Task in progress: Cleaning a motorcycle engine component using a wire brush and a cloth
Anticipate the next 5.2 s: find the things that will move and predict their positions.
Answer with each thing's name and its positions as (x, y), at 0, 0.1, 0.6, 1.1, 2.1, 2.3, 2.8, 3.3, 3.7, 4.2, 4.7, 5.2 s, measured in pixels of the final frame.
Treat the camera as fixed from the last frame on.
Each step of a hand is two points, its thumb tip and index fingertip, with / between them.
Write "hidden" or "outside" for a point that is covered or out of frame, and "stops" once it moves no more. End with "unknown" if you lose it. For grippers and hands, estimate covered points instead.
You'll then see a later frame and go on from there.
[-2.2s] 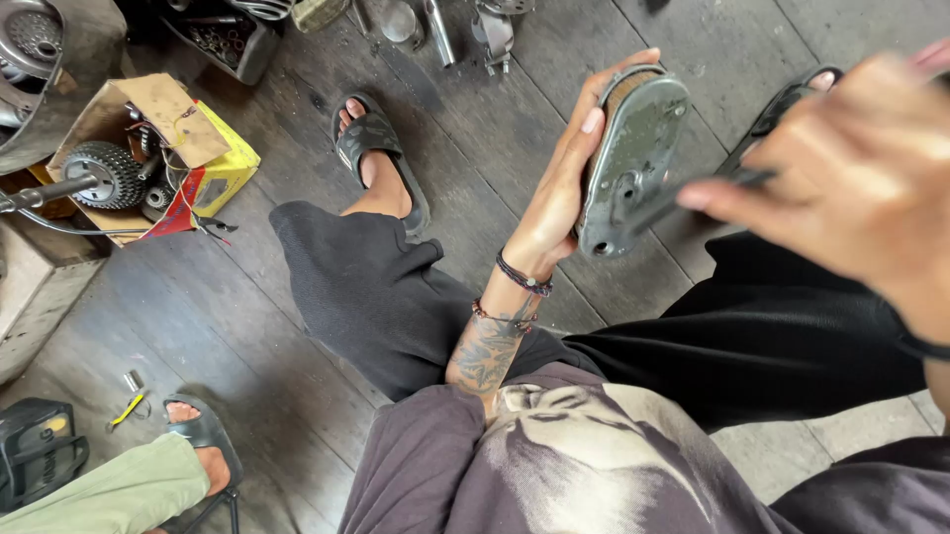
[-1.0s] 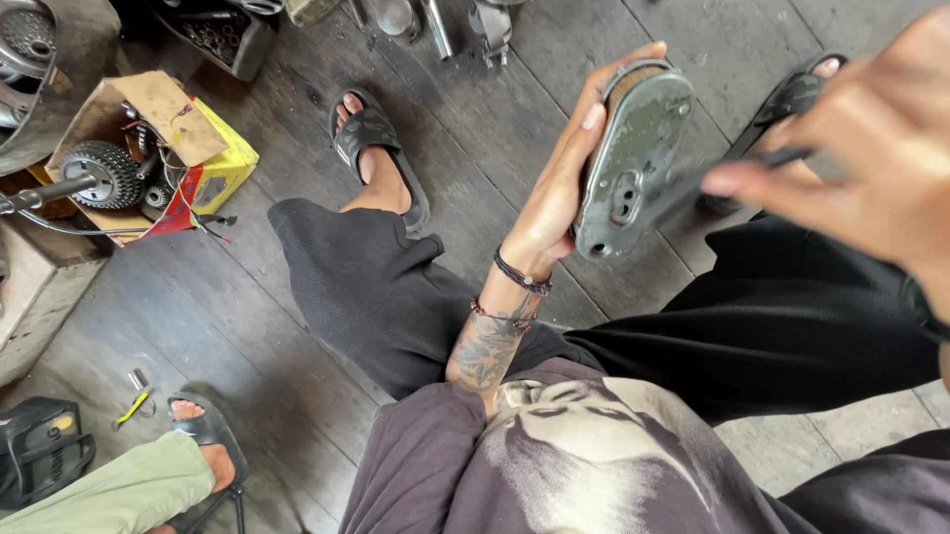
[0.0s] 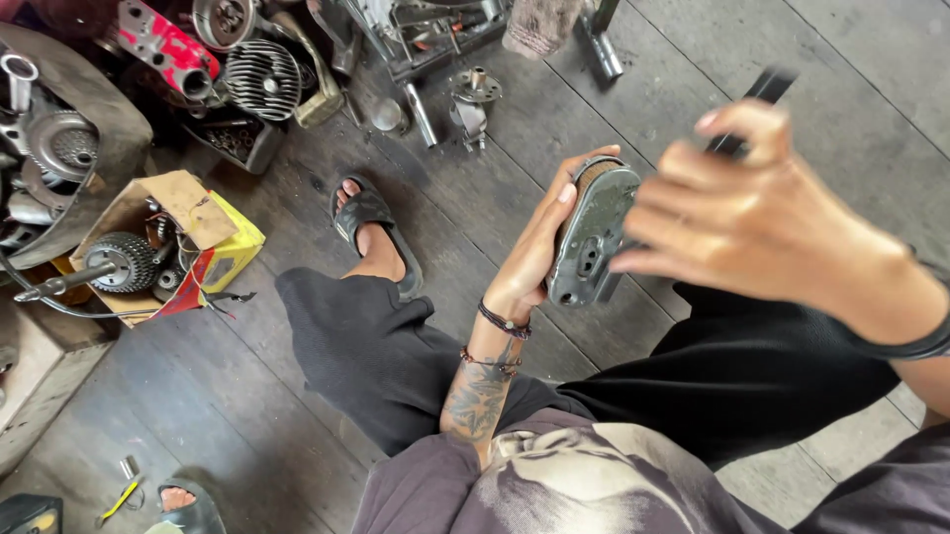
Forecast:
oval metal air filter: (594, 233) (589, 230) (585, 227) (577, 231) (579, 228) (575, 225) (574, 221) (571, 225) (561, 224) stops
black wire brush: (689, 184) (731, 140) (740, 110) (730, 151) (676, 185) (719, 150) (722, 143) (729, 145) (696, 189) (706, 183) stops
left hand: (575, 185)/(614, 158) (569, 182)/(609, 153) (562, 176)/(602, 145) (555, 182)/(596, 147) (558, 179)/(599, 146) (552, 174)/(592, 140) (552, 172)/(588, 139) (541, 175)/(580, 134) (528, 182)/(564, 138) stops
right hand: (604, 248)/(643, 221) (618, 207)/(700, 178) (624, 183)/(716, 154) (627, 218)/(705, 187) (609, 251)/(639, 200) (628, 219)/(681, 161) (621, 213)/(691, 161) (629, 195)/(705, 164) (597, 236)/(671, 206) (611, 221)/(687, 190) (601, 224)/(681, 199) (603, 225)/(680, 194)

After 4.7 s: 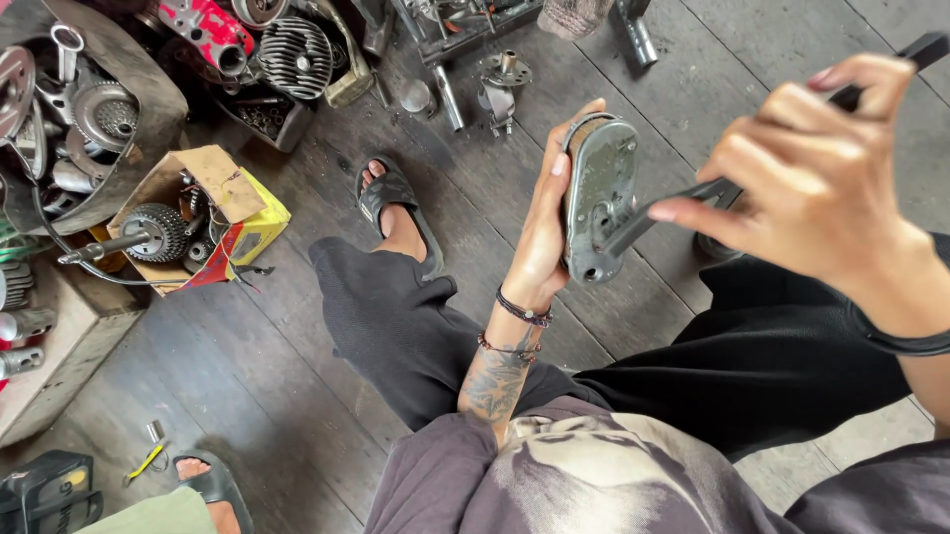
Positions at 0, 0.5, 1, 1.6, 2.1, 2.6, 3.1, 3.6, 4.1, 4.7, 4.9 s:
black wire brush: (751, 171) (749, 167) (757, 158) (769, 157) (751, 169) (753, 175) (749, 166) (742, 182) (737, 191) (733, 186) (715, 202)
left hand: (565, 153)/(599, 115) (562, 151)/(599, 114) (563, 153)/(597, 115) (563, 152)/(601, 112) (570, 156)/(605, 120) (564, 157)/(598, 119) (551, 152)/(581, 106) (544, 148)/(568, 103) (550, 151)/(579, 108) (566, 153)/(597, 108) (575, 156)/(608, 112)
right hand: (638, 203)/(723, 181) (640, 203)/(722, 175) (659, 183)/(746, 168) (679, 178)/(773, 163) (664, 192)/(757, 177) (659, 197)/(744, 183) (659, 188)/(744, 170) (645, 221)/(718, 194) (634, 238)/(718, 218) (618, 224)/(699, 206) (607, 252)/(693, 232)

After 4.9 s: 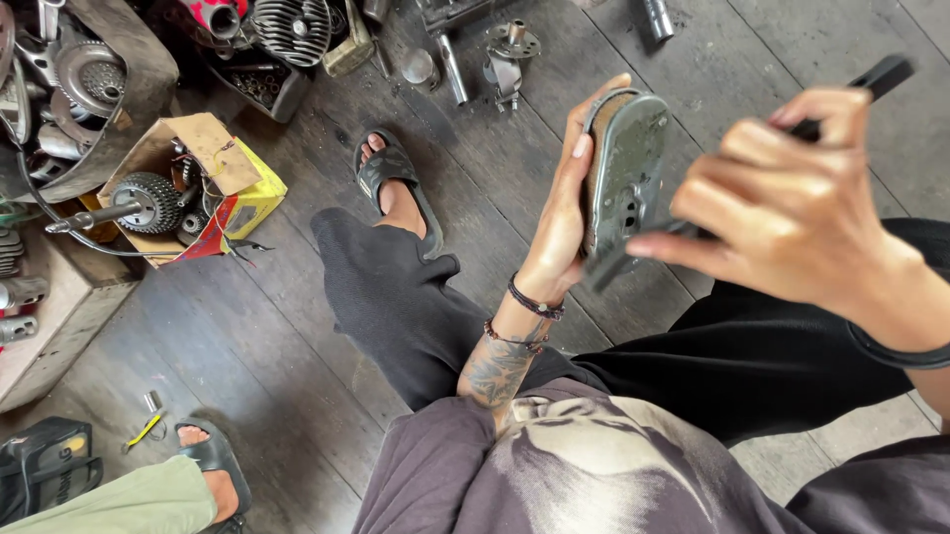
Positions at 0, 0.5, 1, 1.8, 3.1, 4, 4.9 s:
oval metal air filter: (625, 181) (644, 190) (602, 168) (614, 176) (655, 194) (655, 195) (646, 191)
black wire brush: (735, 187) (774, 175) (885, 90) (788, 156) (789, 159) (835, 110) (796, 172)
left hand: (587, 134)/(623, 86) (608, 139)/(651, 96) (555, 130)/(586, 72) (570, 136)/(615, 69) (615, 154)/(660, 102) (618, 150)/(664, 100) (603, 144)/(656, 98)
right hand: (615, 237)/(708, 218) (635, 223)/(742, 212) (923, 88)/(857, 88) (755, 175)/(748, 145) (740, 164)/(806, 144) (806, 124)/(860, 94) (737, 193)/(805, 163)

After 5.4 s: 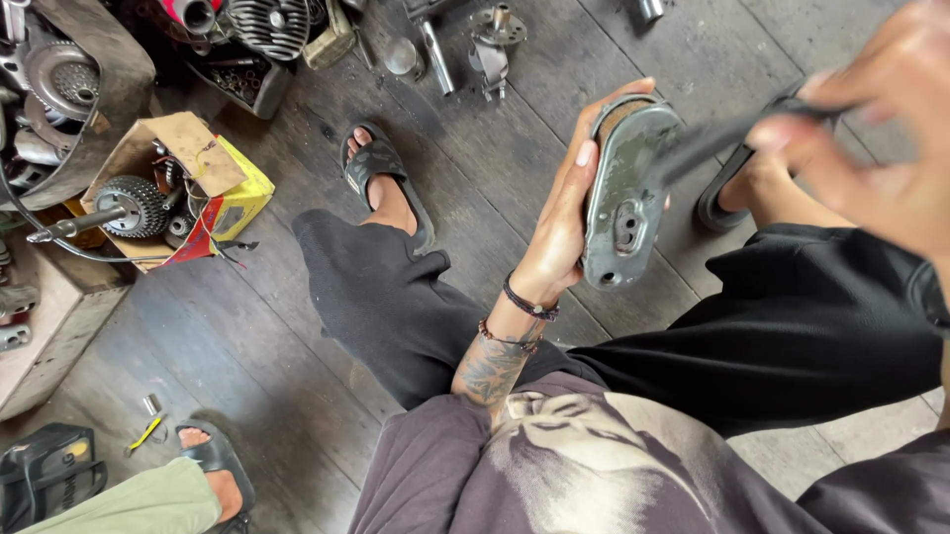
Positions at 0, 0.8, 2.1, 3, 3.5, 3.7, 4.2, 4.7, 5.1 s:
oval metal air filter: (628, 191) (574, 154) (613, 179) (604, 175) (617, 188) (604, 180) stops
black wire brush: (809, 108) (735, 142) (651, 226) (644, 255) (663, 225) (641, 265) (658, 236) (660, 250) (655, 266)
left hand: (589, 143)/(645, 94) (518, 135)/(537, 55) (568, 132)/(630, 95) (563, 129)/(618, 92) (575, 143)/(630, 104) (558, 135)/(615, 97) (571, 138)/(627, 101) (562, 137)/(621, 94) (567, 133)/(618, 89)
right hand: (760, 128)/(816, 83) (750, 170)/(716, 151) (663, 239)/(663, 219) (654, 268)/(652, 247) (677, 240)/(672, 219) (650, 277)/(648, 251) (672, 246)/(670, 225) (673, 261)/(670, 242) (668, 277)/(662, 244)

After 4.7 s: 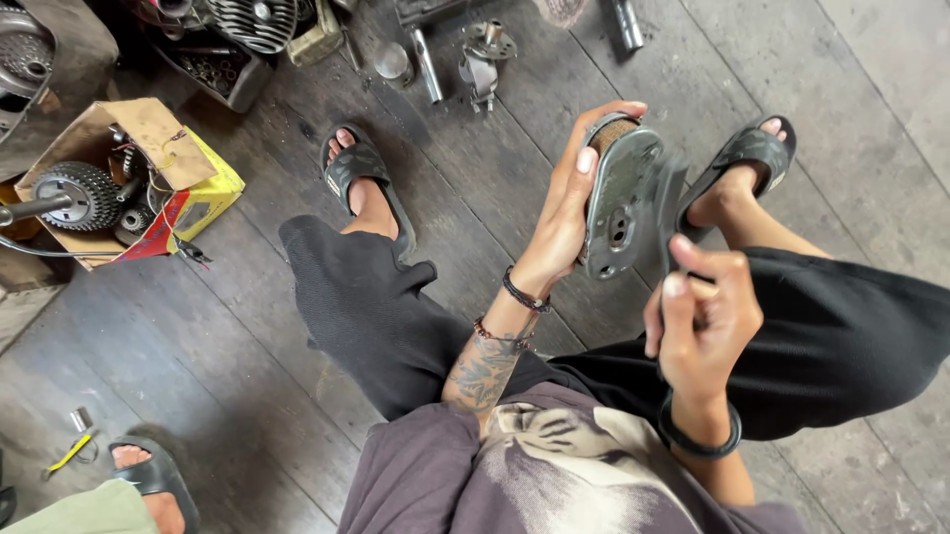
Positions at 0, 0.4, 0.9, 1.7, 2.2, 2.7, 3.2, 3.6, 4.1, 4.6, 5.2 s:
oval metal air filter: (620, 197) (618, 197) (634, 204) (625, 204) (625, 202) (630, 207) (635, 209) stops
black wire brush: (667, 263) (656, 279) (679, 259) (786, 176) (762, 176) (778, 176) (758, 205) (788, 179) (780, 192) (779, 188) (793, 184)
left hand: (586, 150)/(636, 114) (584, 148)/(631, 109) (607, 154)/(653, 123) (599, 142)/(654, 123) (605, 143)/(650, 124) (609, 148)/(651, 128) (611, 153)/(654, 130) (613, 151)/(662, 129) (612, 152)/(659, 128) (615, 154)/(660, 131) (616, 161)/(653, 124)
right hand: (680, 273)/(675, 256) (669, 289)/(664, 257) (695, 262)/(688, 243) (712, 185)/(778, 182) (680, 182)/(764, 172) (704, 180)/(779, 169) (684, 201)/(761, 201) (720, 191)/(788, 176) (713, 198)/(774, 178) (708, 196)/(766, 181) (725, 192)/(785, 176)

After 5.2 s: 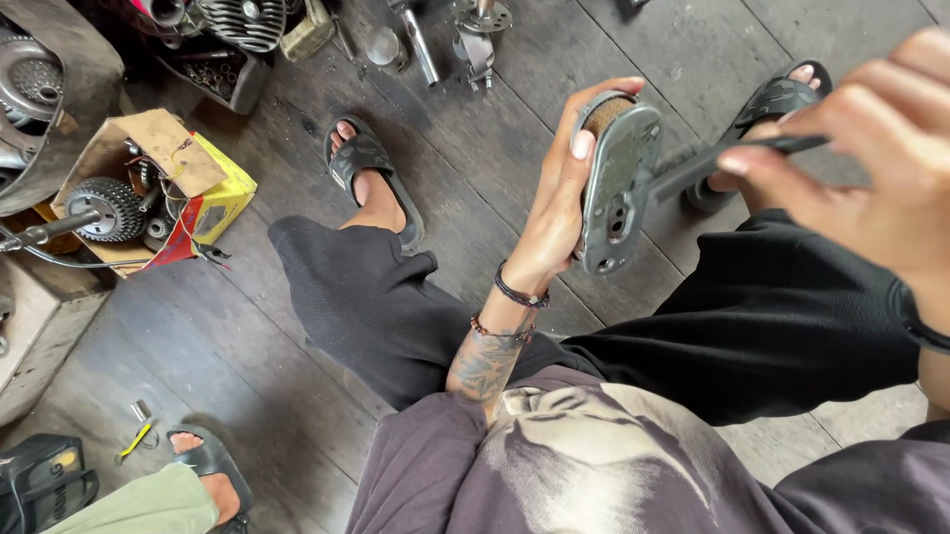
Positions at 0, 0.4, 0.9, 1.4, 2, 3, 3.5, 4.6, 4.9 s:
oval metal air filter: (617, 184) (618, 191) (618, 193) (609, 186) (609, 191) (632, 199) (605, 198) (599, 190) (595, 194)
black wire brush: (796, 144) (759, 173) (807, 136) (774, 126) (752, 135) (776, 149) (768, 135) (771, 134) (779, 122)
left hand: (584, 137)/(632, 90) (585, 139)/(639, 100) (586, 137)/(647, 104) (570, 127)/(627, 88) (566, 130)/(623, 91) (604, 130)/(661, 105) (574, 126)/(637, 97) (569, 123)/(625, 87) (565, 123)/(617, 89)
right hand: (718, 159)/(787, 136) (682, 180)/(756, 169) (734, 162)/(815, 127) (784, 119)/(727, 145) (698, 141)/(700, 142) (712, 166)/(725, 167) (707, 151)/(732, 158) (704, 161)/(723, 162) (714, 142)/(725, 142)

